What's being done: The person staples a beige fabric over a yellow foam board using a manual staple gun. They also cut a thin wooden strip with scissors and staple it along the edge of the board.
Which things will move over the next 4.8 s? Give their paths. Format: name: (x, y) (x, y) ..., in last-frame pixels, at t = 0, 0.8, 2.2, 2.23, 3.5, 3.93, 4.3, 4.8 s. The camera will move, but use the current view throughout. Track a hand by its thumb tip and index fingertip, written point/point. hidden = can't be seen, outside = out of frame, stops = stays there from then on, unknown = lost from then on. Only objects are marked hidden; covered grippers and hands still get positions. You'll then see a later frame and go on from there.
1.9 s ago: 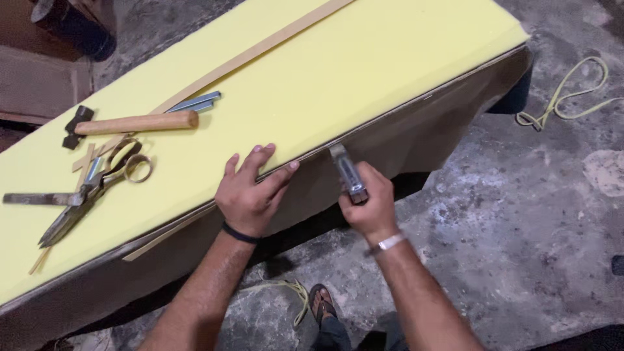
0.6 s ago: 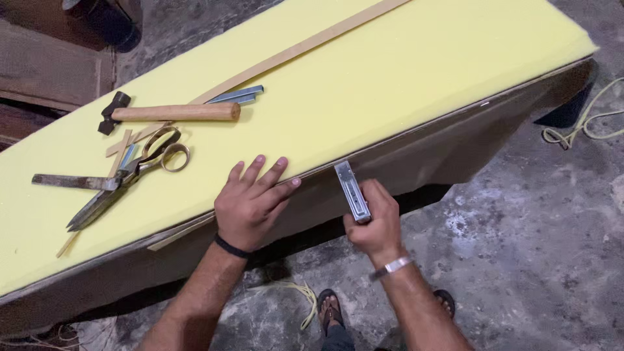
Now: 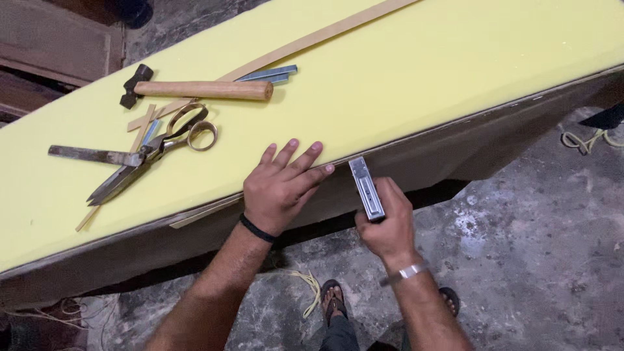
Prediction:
metal staple gun: (367, 188) (344, 190) (326, 224) (325, 229) (339, 198) (337, 202) (333, 199) (317, 205)
left hand: (317, 182)/(326, 165) (272, 193)/(276, 177) (246, 217)/(259, 205) (248, 217)/(261, 204) (257, 208)/(261, 192) (248, 206)/(249, 195) stops
right hand: (366, 212)/(366, 190) (334, 211)/(338, 202) (322, 241)/(322, 217) (322, 244)/(323, 218) (316, 227)/(316, 207) (315, 234)/(315, 209) (313, 219)/(315, 212) (296, 226)/(297, 217)

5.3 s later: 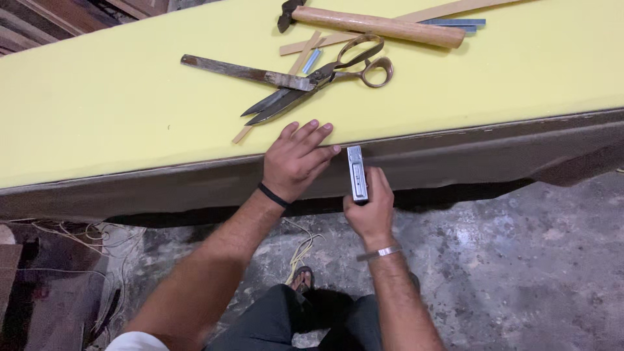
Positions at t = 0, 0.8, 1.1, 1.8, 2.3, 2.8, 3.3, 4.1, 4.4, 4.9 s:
metal staple gun: (357, 175) (352, 176) (354, 174) (428, 88) (509, 6) stops
large metal scissors: (322, 78) (322, 78) (322, 78) (322, 78) (322, 78) (388, 22) (387, 22) (401, 44) (397, 52) (405, 46)
long thin wooden strip: (439, 12) (439, 12) (439, 12) (439, 12) (439, 12) (439, 12) (439, 12) (439, 12) outside outside
flat metal blade: (248, 72) (248, 72) (248, 72) (248, 72) (232, 28) (228, 0) stops
short wooden strip scrap: (283, 86) (283, 86) (283, 86) (283, 86) (283, 86) (283, 86) (316, 9) outside outside outside
left hand: (328, 159)/(334, 147) (302, 149)/(326, 124) (301, 140)/(325, 123) (319, 130)/(336, 119) (273, 69)/(284, 51) (319, 49)/(316, 47) (325, 46)/(318, 45) (279, 18)/(276, 10) (337, 43)/(338, 41) (245, 58)/(249, 58)
right hand: (353, 193)/(360, 171) (349, 196)/(356, 172) (350, 192)/(354, 178) (388, 128)/(440, 86) (428, 49)/(439, 16) (419, 62)/(405, 62) (423, 77)/(416, 61) (449, 90)/(435, 88) (446, 98)/(431, 96) (433, 112)/(444, 94)

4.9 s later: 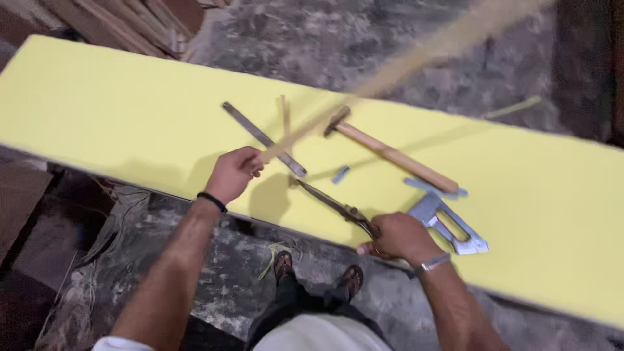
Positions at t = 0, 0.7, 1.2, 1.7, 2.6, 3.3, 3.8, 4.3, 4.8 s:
large metal scissors: (352, 214) (308, 237) (296, 229) (291, 231) (286, 229) (283, 227) (280, 225) (276, 222) (272, 221)
long thin wooden strip: (390, 76) (156, 137) (174, 154) (201, 157) (202, 163) (199, 163) (209, 166) (219, 172) (219, 177)
left hand: (259, 161)/(263, 159) (244, 187)/(248, 191) (254, 203)/(259, 208) (263, 212)/(261, 215) (254, 208)/(260, 217) (246, 204)/(253, 210) (254, 208)/(258, 220) (254, 206)/(260, 217) (243, 204)/(249, 214)
right hand: (363, 252)/(381, 239) (319, 269)/(330, 270) (304, 258)/(317, 257) (297, 261)/(308, 259) (293, 257)/(303, 258) (289, 253)/(302, 258) (284, 251)/(296, 255) (278, 252)/(291, 252) (276, 252)/(286, 252)

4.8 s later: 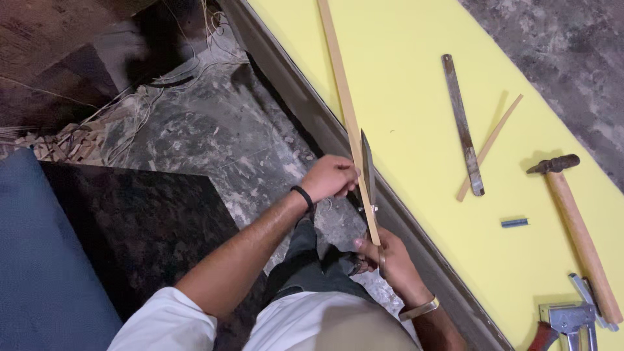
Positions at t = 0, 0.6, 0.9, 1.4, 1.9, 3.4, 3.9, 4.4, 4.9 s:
large metal scissors: (371, 209) (368, 214) (367, 208) (365, 202) (363, 201) (364, 194) (365, 190) (370, 195) (371, 194)
long thin wooden strip: (351, 122) (351, 128) (351, 134) (347, 137) (350, 143) (349, 149) (351, 152) (348, 154) (353, 152)
left hand: (356, 170)/(353, 183) (356, 179)/(354, 191) (359, 187)/(354, 199) (349, 169)/(343, 179) (352, 172)/(350, 181) (353, 170)/(348, 181) (351, 154)/(348, 167) (344, 142)/(344, 152) (351, 154)/(349, 166)
right hand: (356, 242)/(361, 248) (355, 243)/(362, 255) (353, 239)/(359, 246) (348, 236)/(352, 228) (350, 231)/(352, 237) (349, 224)/(357, 231) (350, 225)/(356, 219) (362, 227)/(377, 232) (355, 228)/(367, 234)

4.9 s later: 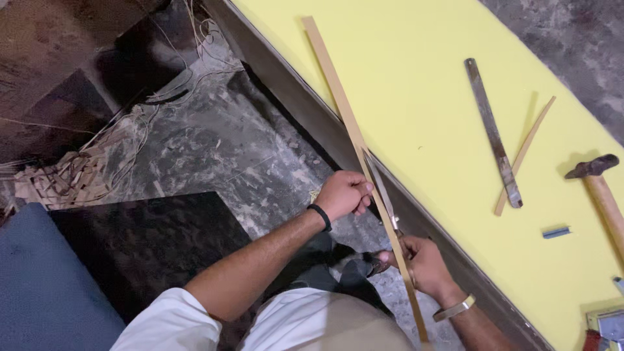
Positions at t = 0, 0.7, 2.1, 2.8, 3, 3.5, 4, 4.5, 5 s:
large metal scissors: (392, 220) (386, 201) (375, 202) (375, 204) (374, 204) (375, 202) stops
long thin wooden strip: (371, 182) (373, 185) (364, 183) (368, 196) (369, 202) (371, 203) (371, 209) (376, 219) (377, 219)
left hand: (368, 185)/(368, 197) (365, 168)/(365, 180) (356, 165)/(355, 177) (352, 162)/(351, 177) (355, 171)/(354, 186) (346, 148)/(348, 160) (354, 165)/(352, 177) (354, 159)/(352, 173) (348, 141)/(350, 153)
right hand: (382, 259)/(394, 262) (381, 235)/(395, 239) (366, 236)/(373, 242) (366, 238)/(376, 244) (366, 238)/(374, 239) (367, 236)/(377, 243) (361, 233)/(369, 237) (361, 235)/(366, 230) (363, 232)/(370, 235)

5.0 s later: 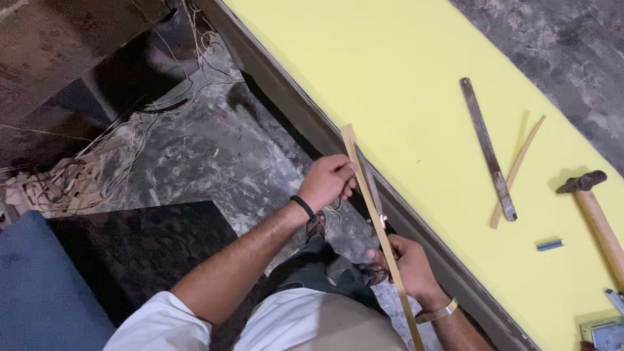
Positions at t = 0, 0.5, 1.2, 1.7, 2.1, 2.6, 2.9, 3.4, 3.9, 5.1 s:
large metal scissors: (379, 219) (379, 218) (374, 212) (381, 207) (385, 203) (399, 184) (415, 153) (483, 142) (467, 94) (467, 94)
long thin wooden strip: (384, 244) (386, 251) (385, 258) (388, 258) (388, 252) (401, 243) (402, 232) (408, 161) (424, 107) (456, 179)
thin curved wooden strip: hidden hidden hidden hidden hidden hidden (364, 184) (376, 85) (376, 63) (361, 26)
left hand: (354, 165)/(356, 177) (362, 183)/(364, 195) (354, 166)/(354, 176) (374, 181)/(382, 186) (373, 180)/(384, 181) (383, 166)/(392, 174) (376, 134)/(381, 142) outside outside outside
right hand: (370, 254)/(376, 257) (368, 251)/(374, 254) (364, 246)/(366, 248) (366, 240)/(372, 247) (367, 238)/(373, 243) (373, 217)/(376, 226) (400, 180)/(403, 182) (433, 160)/(441, 135) (439, 139)/(428, 144) (482, 196)/(484, 194)

